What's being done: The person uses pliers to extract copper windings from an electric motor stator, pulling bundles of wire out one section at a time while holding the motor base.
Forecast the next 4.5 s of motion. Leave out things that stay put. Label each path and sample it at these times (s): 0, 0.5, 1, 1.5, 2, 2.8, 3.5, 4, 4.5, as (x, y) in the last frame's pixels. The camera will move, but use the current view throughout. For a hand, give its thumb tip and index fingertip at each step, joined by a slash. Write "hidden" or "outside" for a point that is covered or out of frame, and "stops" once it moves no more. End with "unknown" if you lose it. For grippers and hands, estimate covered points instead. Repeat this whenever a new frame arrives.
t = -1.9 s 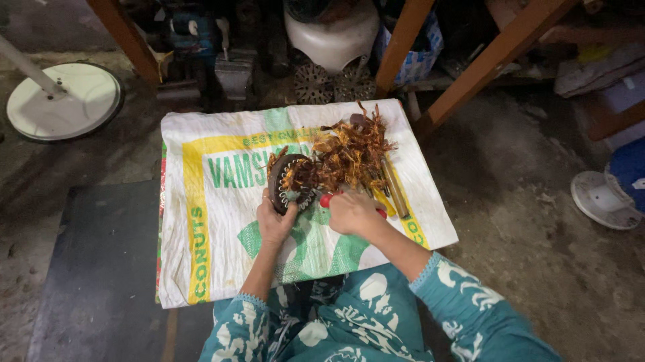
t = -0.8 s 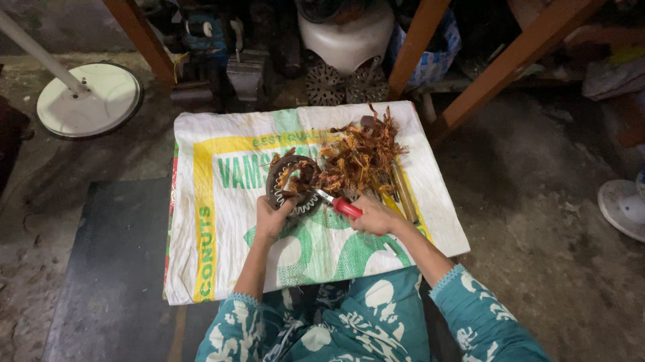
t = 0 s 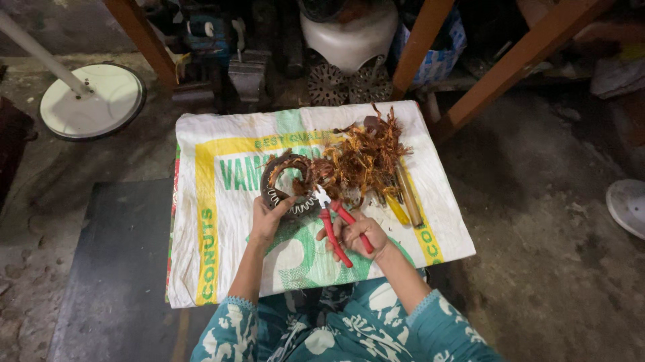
red-handled pliers: (336, 218) (350, 216) (346, 215) (343, 213) (347, 212) (355, 194) (350, 213) stops
right hand: (353, 236)/(341, 235) (356, 241)/(357, 223) (347, 240)/(352, 223) (343, 232)/(350, 220) (354, 230)/(350, 229) (370, 196)/(350, 193) (347, 226)/(351, 217) (348, 225)/(352, 212) (347, 225)/(351, 211)

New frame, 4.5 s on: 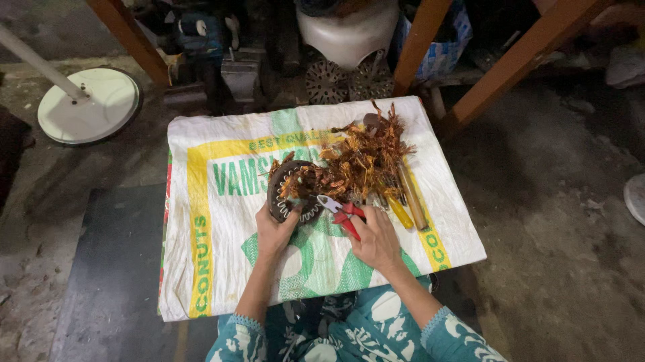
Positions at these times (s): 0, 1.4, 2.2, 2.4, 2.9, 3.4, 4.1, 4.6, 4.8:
left hand: (300, 207)/(292, 195) (299, 224)/(283, 211) (290, 217)/(283, 210) (296, 223)/(286, 211) (291, 218)/(283, 209) stops

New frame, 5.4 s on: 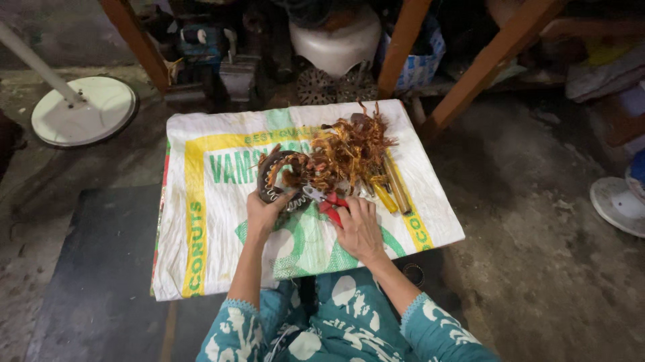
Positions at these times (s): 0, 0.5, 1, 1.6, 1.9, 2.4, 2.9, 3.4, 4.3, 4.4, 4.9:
left hand: (291, 193)/(286, 193) (289, 195)/(276, 195) (287, 195)/(274, 192) (284, 192)/(278, 192) (275, 188)/(277, 186) stops
right hand: (334, 221)/(341, 209) (333, 222)/(340, 209) (332, 221)/(341, 208) (329, 229)/(343, 224) (328, 227)/(339, 216) (328, 226)/(337, 215) (327, 225)/(340, 216) stops

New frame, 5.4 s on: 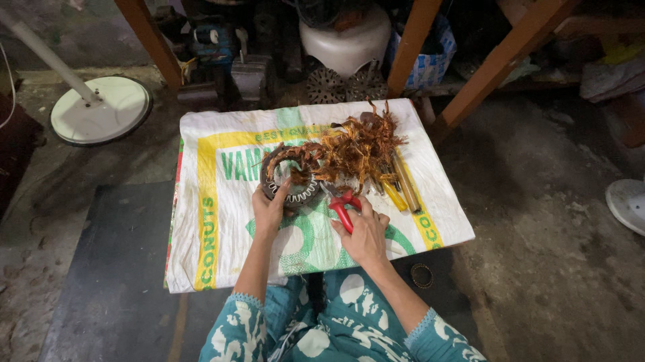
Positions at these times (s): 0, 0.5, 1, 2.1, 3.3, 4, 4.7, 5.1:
red-handled pliers: (344, 205) (342, 203) (341, 201) (352, 210) (343, 206) (348, 208) (342, 219) (342, 214)
left hand: (288, 181)/(283, 185) (288, 183)/(284, 186) (290, 186)/(285, 184) (286, 190)/(287, 191) (298, 193)/(296, 186) (297, 193)/(293, 187) (294, 191)/(292, 188) (292, 190)/(290, 189)
right hand: (334, 223)/(346, 215) (331, 221)/(338, 213) (330, 220)/(341, 210) (352, 221)/(350, 223) (345, 229)/(349, 213) (352, 227)/(349, 226) (352, 228)/(341, 224) (350, 236)/(351, 228)

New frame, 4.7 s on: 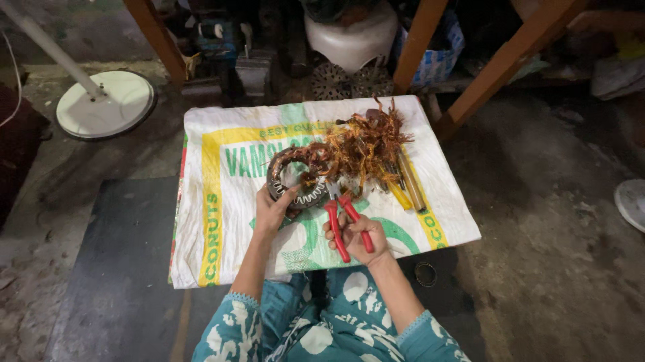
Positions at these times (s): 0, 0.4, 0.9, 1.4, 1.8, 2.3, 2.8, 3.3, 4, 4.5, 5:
red-handled pliers: (344, 217) (343, 212) (345, 207) (349, 206) (351, 203) (349, 203) (348, 204) (351, 198) (356, 201) (348, 197) (349, 194)
right hand: (354, 227)/(342, 223) (351, 234)/(353, 227) (350, 232)/(354, 218) (352, 231)/(356, 216) (356, 224)/(359, 210) (355, 224)/(357, 212) (353, 224)/(354, 212) (358, 224)/(357, 217) (363, 229)/(366, 211) (357, 216)/(358, 204) (358, 203)/(362, 201)

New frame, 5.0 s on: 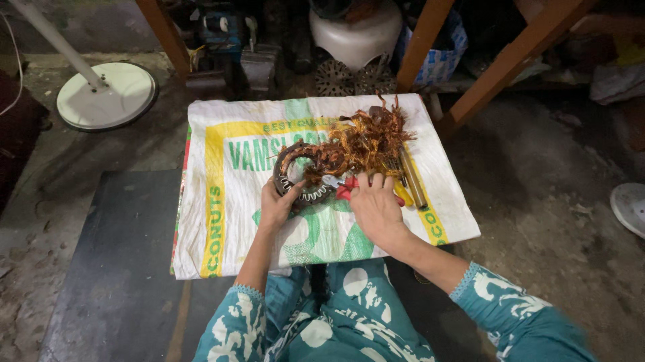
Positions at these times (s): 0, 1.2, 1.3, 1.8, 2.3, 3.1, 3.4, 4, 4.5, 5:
red-handled pliers: (354, 190) (378, 201) (371, 205) (350, 214) (345, 206) (351, 213) (342, 211) (346, 207) (341, 206) (349, 205)
right hand: (363, 199)/(367, 197) (380, 226)/(382, 218) (375, 230)/(378, 224) (350, 234)/(347, 225) (348, 226)/(352, 217) (361, 238)/(356, 235) (352, 235)/(348, 231) (347, 232)/(352, 210) (338, 229)/(347, 214) (351, 227)/(348, 227)

